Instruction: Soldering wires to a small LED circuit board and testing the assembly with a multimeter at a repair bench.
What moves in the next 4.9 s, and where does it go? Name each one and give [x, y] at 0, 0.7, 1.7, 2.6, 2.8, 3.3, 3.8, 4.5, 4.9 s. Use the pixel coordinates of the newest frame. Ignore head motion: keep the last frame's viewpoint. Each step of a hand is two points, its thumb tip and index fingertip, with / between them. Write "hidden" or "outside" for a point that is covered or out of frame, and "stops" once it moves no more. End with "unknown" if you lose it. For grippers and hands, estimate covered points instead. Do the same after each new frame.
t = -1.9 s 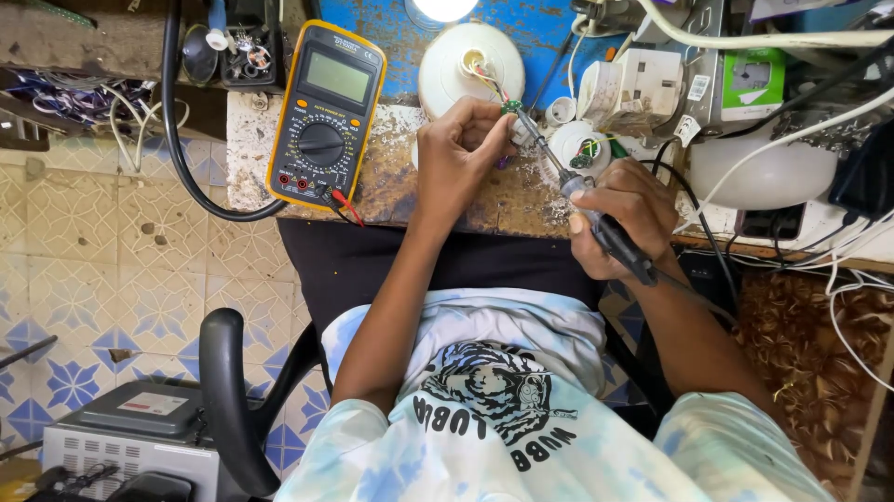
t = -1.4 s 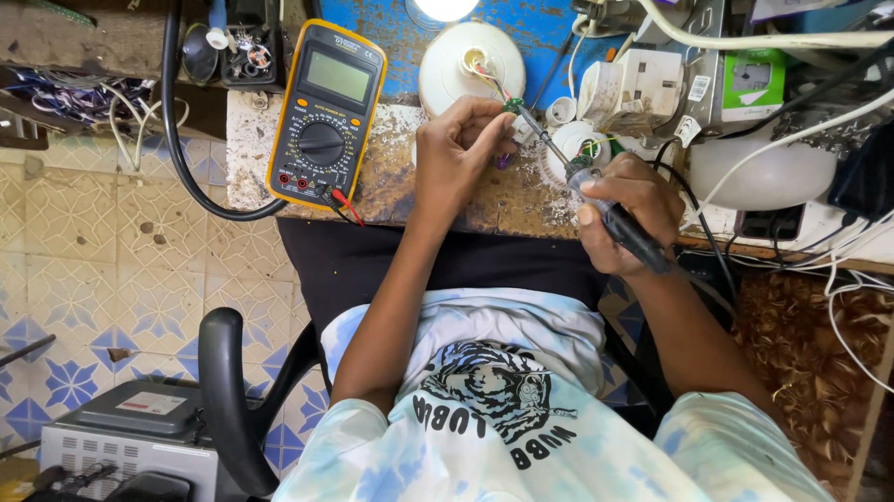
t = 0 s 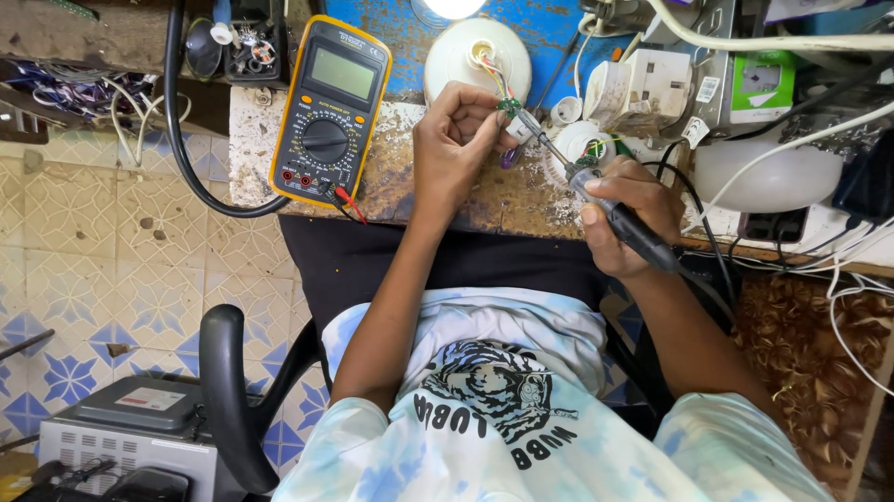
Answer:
soldering iron: [590, 184] [593, 181] [578, 191] [588, 182] [592, 179] [626, 174] [606, 186] [565, 156] [555, 174]
small green circuit board: [508, 105] [506, 104] [509, 103] [508, 102] [507, 101] [508, 101] [514, 103] [503, 108] [489, 119]
left hand: [501, 113]/[497, 110] [501, 112]/[495, 106] [502, 112]/[496, 107] [501, 111]/[495, 106] [501, 109]/[495, 104] [501, 109]/[497, 104] [503, 109]/[503, 104] [493, 114]/[492, 106] [477, 130]/[481, 121]
right hand: [591, 209]/[594, 190] [597, 203]/[599, 182] [578, 213]/[580, 194] [587, 205]/[591, 189] [592, 202]/[595, 185] [625, 194]/[639, 174] [605, 207]/[613, 184] [546, 183]/[545, 164] [525, 217]/[535, 176]

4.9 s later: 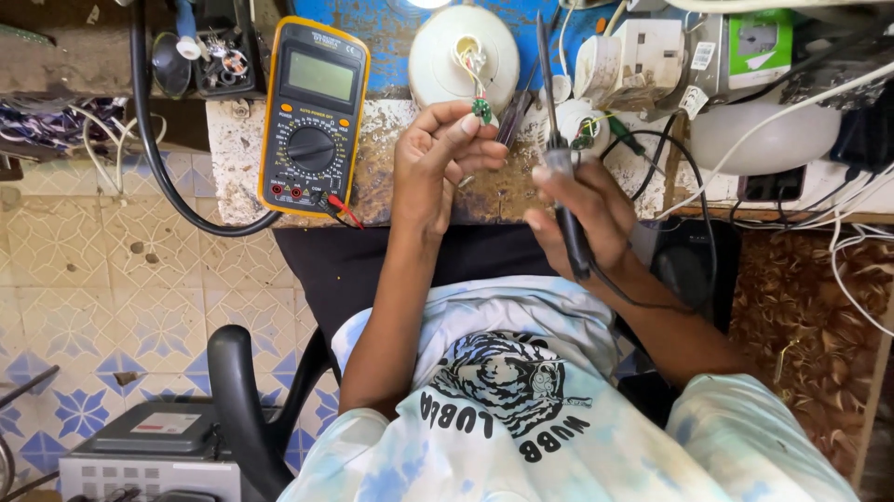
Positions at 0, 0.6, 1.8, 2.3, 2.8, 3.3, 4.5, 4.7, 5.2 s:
soldering iron: [559, 160] [775, 100] [522, 92] [527, 92] [527, 94] [531, 90] [502, 109] [495, 114] [523, 105]
small green circuit board: [482, 109] [501, 116] [492, 117] [497, 117] [498, 119] [503, 120] [471, 130] [463, 134] [479, 127]
large white LED bulb with wires: [464, 59] [464, 59] [464, 59] [464, 59] [464, 59] [471, 68] [438, 102] stops
white solder spool: hidden [418, 152] hidden [412, 142] [381, 130] [365, 147] stops
left hand: [471, 122]/[474, 112] [490, 130]/[490, 119] [479, 125]/[486, 119] [424, 164]/[413, 144] [383, 152]/[388, 136] [467, 91]/[471, 26] [459, 127]/[464, 102] [459, 138]/[459, 117] [467, 138]/[471, 120]
right hand: [532, 207]/[539, 164] [678, 178]/[732, 94] [492, 128]/[493, 92] [498, 129]/[500, 100] [499, 132]/[500, 101] [503, 129]/[506, 103] [481, 140]/[473, 111] [472, 144]/[464, 117] [495, 140]/[496, 114]

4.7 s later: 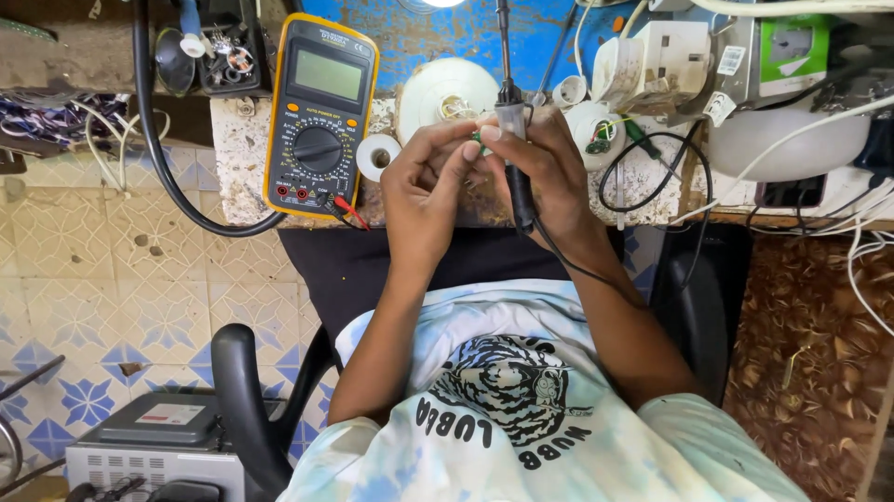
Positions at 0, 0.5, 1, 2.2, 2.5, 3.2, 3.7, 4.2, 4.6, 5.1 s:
soldering iron: [511, 121] [541, 112] [541, 130] [538, 139] [538, 140] [537, 138] [541, 149] [546, 152] [541, 138] [534, 131]
small green circuit board: [478, 141] [494, 134] [495, 146] [493, 153] [495, 156] [490, 149] [490, 149] [490, 149] [494, 153] [490, 146]
left hand: [473, 145]/[473, 122] [481, 145]/[485, 126] [480, 144]/[487, 119] [471, 130]/[473, 122] [446, 102]/[449, 103] [417, 86]/[412, 88] [422, 99]/[391, 49] [477, 155]/[487, 128] [483, 150]/[488, 146] [470, 142]/[464, 134]
right hand: [486, 151]/[480, 126] [510, 147]/[512, 122] [511, 155]/[515, 139] [506, 159]/[512, 146] [509, 162]/[515, 149] [503, 162]/[514, 148] [515, 181]/[517, 161] [522, 180]/[519, 158] [514, 166]/[515, 143] [484, 157]/[500, 126]

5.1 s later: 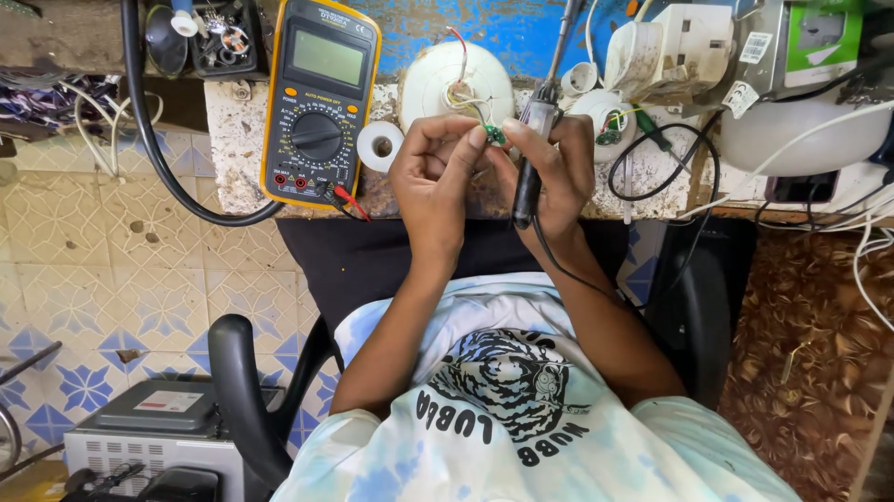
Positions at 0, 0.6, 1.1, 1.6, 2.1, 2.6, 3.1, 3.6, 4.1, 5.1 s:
soldering iron: [541, 119] [539, 109] [578, 129] [631, 231] [636, 226] [646, 222] [617, 195] [599, 171] [598, 168] [613, 162]
small green circuit board: [494, 134] [500, 127] [502, 128] [500, 126] [511, 130] [499, 133] [481, 127] [476, 132] stops
left hand: [474, 130]/[468, 122] [487, 128]/[489, 107] [497, 134]/[491, 113] [494, 135]/[490, 120] [509, 154]/[504, 115] [500, 146]/[486, 118] [485, 134]/[473, 114] [477, 136]/[470, 123] stops
right hand: [487, 145]/[506, 113] [503, 134]/[509, 103] [532, 162]/[550, 140] [631, 248]/[653, 229] [645, 239]/[659, 225] [661, 240]/[671, 222] [639, 209]/[631, 195] [624, 179]/[610, 169] [624, 177]/[605, 165] [644, 164]/[620, 161]

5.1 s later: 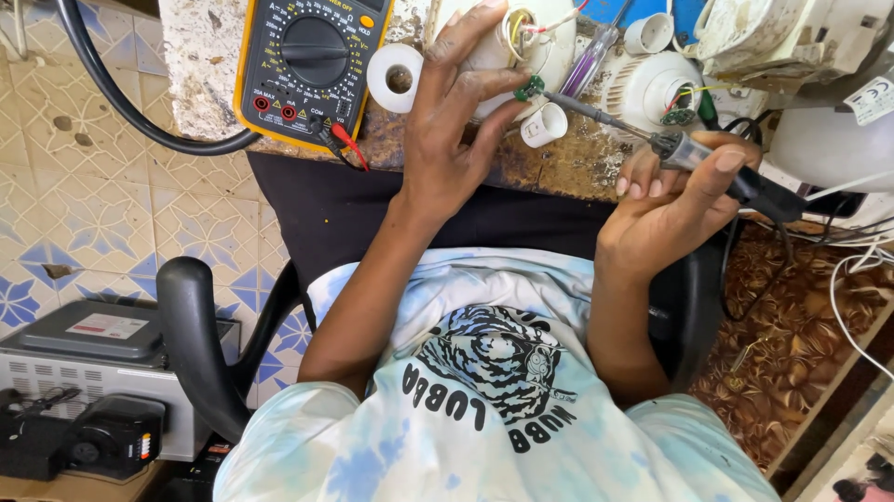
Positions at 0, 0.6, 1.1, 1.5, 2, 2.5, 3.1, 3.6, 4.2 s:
soldering iron: [687, 153] [674, 151] [671, 145] [669, 139] [674, 148] [673, 151] [673, 144] stops
right hand: [731, 164]/[693, 152] [710, 161]/[686, 156] [711, 151]/[672, 144] [713, 146]/[663, 144] [712, 149]/[694, 155] [710, 156]/[693, 161] [710, 142]/[693, 149] [716, 150]/[693, 156] [710, 143]/[681, 155]

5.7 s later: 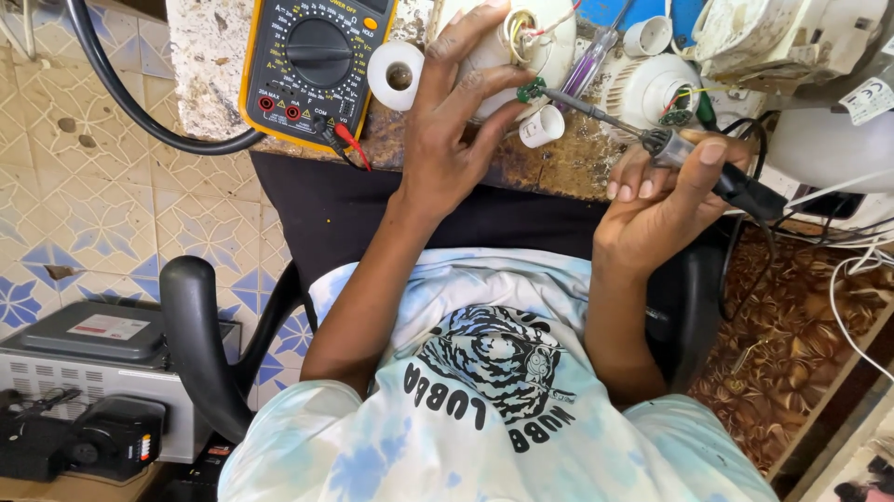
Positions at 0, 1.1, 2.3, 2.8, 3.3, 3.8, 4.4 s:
soldering iron: [676, 149] [674, 208] [610, 214] [617, 214] [611, 214] [625, 212] [621, 221]
right hand: [712, 151]/[692, 157] [679, 220]/[702, 207] [600, 233]/[605, 215] [613, 235]/[616, 214] [605, 234]/[608, 213] [619, 236]/[624, 215] [621, 238]/[637, 224]

